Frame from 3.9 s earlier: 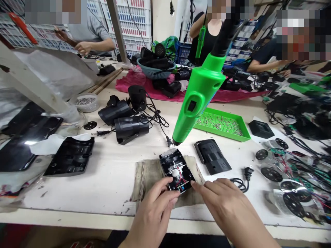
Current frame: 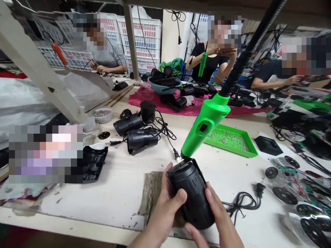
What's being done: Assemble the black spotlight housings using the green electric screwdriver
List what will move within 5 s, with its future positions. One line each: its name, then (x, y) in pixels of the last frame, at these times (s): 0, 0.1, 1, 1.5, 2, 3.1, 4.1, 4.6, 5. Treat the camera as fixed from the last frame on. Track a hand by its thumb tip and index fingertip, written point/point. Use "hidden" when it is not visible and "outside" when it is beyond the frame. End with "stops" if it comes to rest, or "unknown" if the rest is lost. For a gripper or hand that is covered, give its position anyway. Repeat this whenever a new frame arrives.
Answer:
black spotlight housing with bracket and cord: (189, 194) (190, 191) (187, 192) (188, 191) (188, 191) (207, 204) (192, 199) (179, 198) (182, 200)
black housing cover half: (192, 196) (193, 193) (189, 195) (190, 194) (190, 195) (212, 211) (193, 203) (181, 201) (185, 202)
green electric screwdriver: (205, 127) (205, 127) (205, 127) (205, 127) (205, 127) (205, 127) (205, 127) (237, 139) (289, 157)
left hand: (181, 186)/(172, 165) (182, 187)/(173, 164) (186, 180)/(177, 167) (193, 177)/(181, 166) (193, 176)/(181, 168) (222, 216)/(207, 185) (202, 206)/(194, 183) (174, 190)/(176, 185) (181, 194)/(174, 179)
right hand: (194, 218)/(207, 191) (194, 216)/(207, 190) (190, 218)/(203, 188) (187, 218)/(205, 187) (187, 215)/(204, 185) (227, 215)/(222, 176) (223, 157)/(213, 142) unknown

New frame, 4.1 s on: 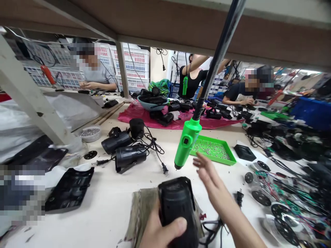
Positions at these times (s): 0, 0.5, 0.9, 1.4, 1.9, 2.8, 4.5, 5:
black spotlight housing with bracket and cord: (177, 210) (167, 213) (170, 214) (172, 215) (169, 212) (151, 217) (166, 208) (165, 210)
black housing cover half: (177, 214) (167, 215) (170, 216) (172, 217) (169, 215) (152, 220) (166, 210) (165, 212)
green electric screwdriver: (187, 143) (210, 151) (240, 162) (232, 163) (222, 151) (173, 134) stops
left hand: (184, 214)/(180, 194) (161, 204)/(164, 199) (167, 207)/(163, 194) (172, 210)/(169, 196) (165, 207)/(166, 198) (145, 211)/(150, 197) (161, 198)/(162, 192) (161, 204)/(162, 193)

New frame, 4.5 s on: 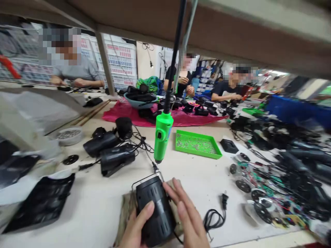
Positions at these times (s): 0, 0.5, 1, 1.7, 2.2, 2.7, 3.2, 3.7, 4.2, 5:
black spotlight housing with bracket and cord: (154, 210) (153, 212) (156, 210) (159, 206) (162, 211) (164, 206) (164, 205) (169, 209) stops
black housing cover half: (155, 212) (154, 214) (156, 212) (160, 208) (162, 213) (164, 207) (165, 207) (170, 210) stops
green electric screwdriver: (162, 136) (162, 136) (200, 153) (232, 187) (215, 191) (216, 160) (208, 165) (241, 192) (230, 169) (239, 183)
left hand: (150, 201)/(151, 194) (149, 207)/(151, 195) (155, 204)/(151, 193) (163, 197)/(157, 189) (166, 200)/(162, 191) (165, 192)/(164, 189) (164, 191)/(162, 189) (171, 197)/(168, 188) stops
right hand: (175, 205)/(173, 182) (171, 161)/(166, 144) (199, 162)/(187, 146) (314, 237)/(214, 165) (220, 182)/(197, 165) (234, 175)/(192, 153) (232, 178)/(189, 155) (294, 217)/(205, 165) (276, 191)/(200, 163) (312, 220)/(204, 168)

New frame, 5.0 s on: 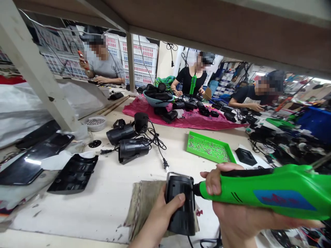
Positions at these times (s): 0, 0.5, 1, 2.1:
green electric screwdriver: (264, 191) (265, 192) (273, 228) outside
left hand: (183, 192)/(178, 184) (183, 192)/(177, 184) (189, 197)/(179, 185) (190, 194)/(181, 185)
right hand: outside/(225, 170) outside/(230, 175) (297, 213)/(252, 189) (282, 238)/(261, 235)

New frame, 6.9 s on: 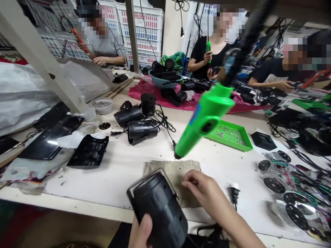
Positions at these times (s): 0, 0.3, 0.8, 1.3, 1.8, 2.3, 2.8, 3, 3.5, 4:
black spotlight housing with bracket and cord: hidden (170, 178) (175, 173) (176, 173) (175, 175) (173, 182) (177, 176) (177, 174) (178, 176) (178, 177)
black housing cover half: hidden (171, 180) (176, 175) (176, 174) (176, 176) (173, 183) (178, 178) (177, 176) (178, 177) (179, 178)
green electric screwdriver: (204, 121) (204, 121) (204, 121) (204, 121) (204, 121) (233, 129) (264, 211) (256, 212) (261, 214) (251, 212)
right hand: (185, 181)/(184, 185) (206, 188)/(201, 186) (194, 191)/(188, 188) (192, 195)/(182, 187) (203, 185)/(205, 164) (208, 139)/(211, 130) (258, 209)/(220, 173) (268, 194)/(247, 199) (264, 191)/(238, 206) (260, 206)/(238, 210)

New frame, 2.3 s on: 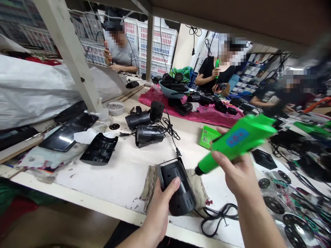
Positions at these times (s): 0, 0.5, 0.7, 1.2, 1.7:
black spotlight housing with bracket and cord: (176, 187) (180, 182) (180, 180) (181, 181) (181, 183)
black housing cover half: (176, 188) (181, 183) (181, 181) (181, 183) (182, 184)
green electric screwdriver: (235, 143) (261, 221) (254, 221) (259, 224) (250, 220)
left hand: (177, 174)/(172, 169) (185, 174)/(178, 167) (183, 172)/(178, 167) (187, 173)/(179, 167) (188, 175)/(181, 168)
right hand: (213, 149)/(216, 142) (255, 209)/(225, 177) (263, 198)/(246, 199) (261, 195)/(239, 204) (257, 202)/(240, 204)

